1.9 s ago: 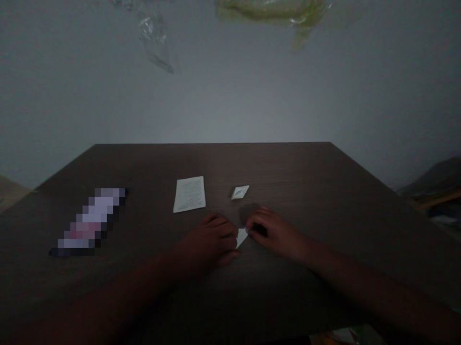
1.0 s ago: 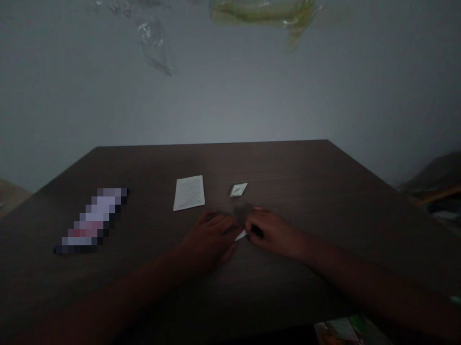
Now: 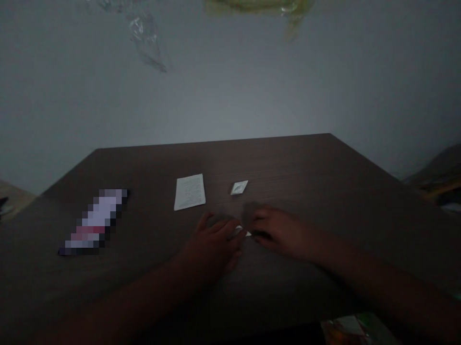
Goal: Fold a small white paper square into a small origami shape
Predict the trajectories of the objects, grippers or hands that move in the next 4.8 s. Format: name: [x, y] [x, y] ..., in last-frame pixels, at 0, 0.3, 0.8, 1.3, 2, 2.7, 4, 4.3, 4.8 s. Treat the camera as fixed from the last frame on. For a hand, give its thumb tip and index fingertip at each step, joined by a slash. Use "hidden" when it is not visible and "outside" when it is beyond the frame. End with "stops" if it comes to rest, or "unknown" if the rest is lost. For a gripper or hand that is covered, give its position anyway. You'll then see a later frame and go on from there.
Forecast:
small white folded paper: [242, 231] [241, 229] [243, 230] [241, 230] [239, 222] [236, 221] [237, 233] [241, 228] [241, 229]
left hand: [236, 250]/[245, 236] [239, 258]/[246, 237] [236, 258]/[248, 241] [234, 256]/[247, 240] [231, 229]/[240, 217] [231, 226]/[242, 209] [232, 229]/[239, 202] [236, 232]/[243, 220] [233, 230]/[243, 220]
right hand: [254, 234]/[249, 237] [254, 241]/[250, 246] [254, 231]/[249, 236] [254, 239]/[254, 247] [251, 233]/[251, 230] [240, 230]/[230, 229] [235, 234]/[233, 224] [242, 222]/[242, 226] [243, 223]/[242, 226]

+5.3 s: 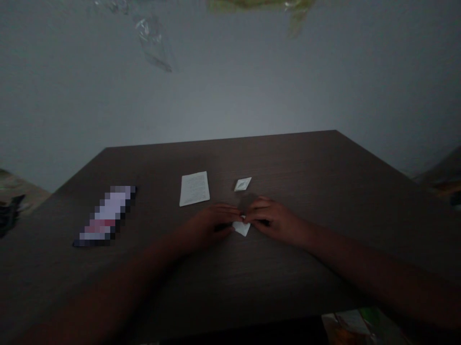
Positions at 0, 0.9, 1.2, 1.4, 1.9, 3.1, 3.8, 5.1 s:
left hand: [231, 231]/[246, 224] [228, 231]/[242, 229] [230, 226]/[240, 223] [232, 222]/[238, 221] [238, 223]/[238, 230] [243, 233]/[244, 229] [226, 228]/[236, 231] [226, 233]/[242, 233]
right hand: [248, 222]/[241, 227] [245, 239]/[238, 233] [242, 237]/[237, 227] [240, 237]/[238, 224] [241, 223]/[243, 220] [242, 223]/[247, 226] [251, 230]/[246, 235] [248, 232]/[246, 235]

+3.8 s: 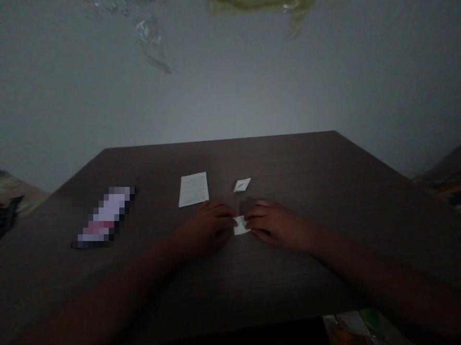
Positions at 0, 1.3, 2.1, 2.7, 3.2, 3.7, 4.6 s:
small white folded paper: [241, 226] [242, 234] [242, 235] [241, 235] [243, 235] [243, 233] [247, 239]
left hand: [225, 228]/[235, 231] [225, 233]/[241, 233] [225, 241]/[238, 229] [230, 238]/[238, 228] [236, 242]/[240, 234] [234, 241]/[240, 231] [241, 231]/[239, 241]
right hand: [250, 230]/[246, 235] [248, 232]/[246, 236] [249, 235]/[244, 235] [248, 235]/[243, 237] [249, 241]/[244, 236] [248, 239]/[243, 233] [241, 228]/[243, 236]

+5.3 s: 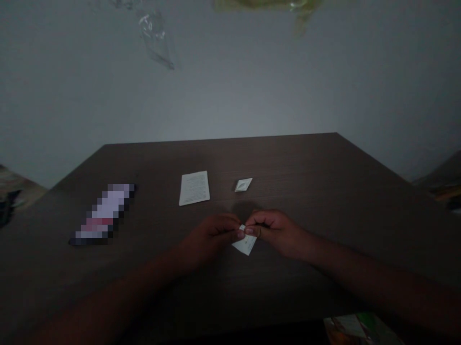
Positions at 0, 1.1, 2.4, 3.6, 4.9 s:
small white folded paper: [244, 241] [245, 240] [241, 227] stops
left hand: [247, 232]/[237, 247] [246, 232]/[239, 240] [237, 218]/[231, 228] [228, 233]/[239, 228] [228, 225]/[229, 228]
right hand: [241, 230]/[244, 239] [239, 234]/[243, 237] [244, 215]/[241, 216] [245, 238]/[241, 238] [244, 225]/[246, 229]

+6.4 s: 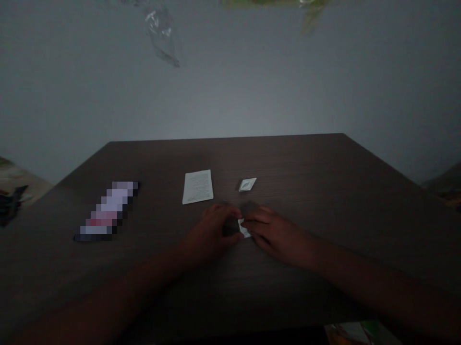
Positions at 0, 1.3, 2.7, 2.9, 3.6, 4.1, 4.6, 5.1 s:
left hand: [233, 234]/[240, 219] [237, 228]/[240, 227] [228, 224]/[236, 222] [229, 223]/[235, 222] [226, 227]/[237, 229] [224, 230]/[237, 232] [225, 237]/[246, 239] [226, 240]/[245, 244]
right hand: [252, 233]/[237, 232] [248, 239]/[234, 232] [251, 241]/[236, 232] [252, 236]/[234, 230] [250, 226]/[236, 225] [248, 226]/[241, 225] [247, 224]/[245, 222] [248, 229]/[244, 230]

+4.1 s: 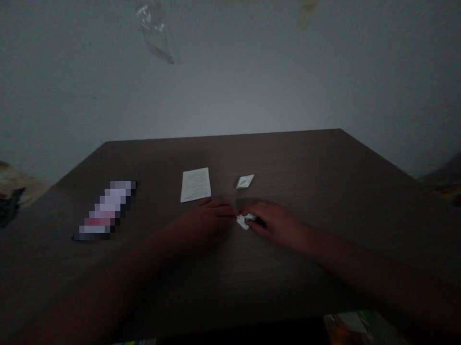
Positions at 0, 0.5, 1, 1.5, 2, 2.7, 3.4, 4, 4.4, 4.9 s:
small white folded paper: [244, 221] [246, 228] [244, 227] [244, 227] [244, 227] [247, 228] [250, 232] stops
left hand: [223, 227]/[236, 228] [224, 234]/[244, 235] [225, 236]/[244, 241] [224, 234]/[244, 239] [222, 236]/[245, 241] [220, 235]/[242, 234] [224, 242]/[249, 243] [223, 242]/[250, 243] [225, 244]/[248, 243] [228, 247]/[246, 245]
right hand: [246, 223]/[240, 222] [245, 221]/[244, 219] [246, 225]/[242, 226] [244, 222]/[242, 227] [243, 228]/[243, 229] [243, 251]/[237, 230] [250, 225]/[250, 225] [251, 224]/[252, 225] [253, 212]/[255, 216] [253, 223]/[254, 232]

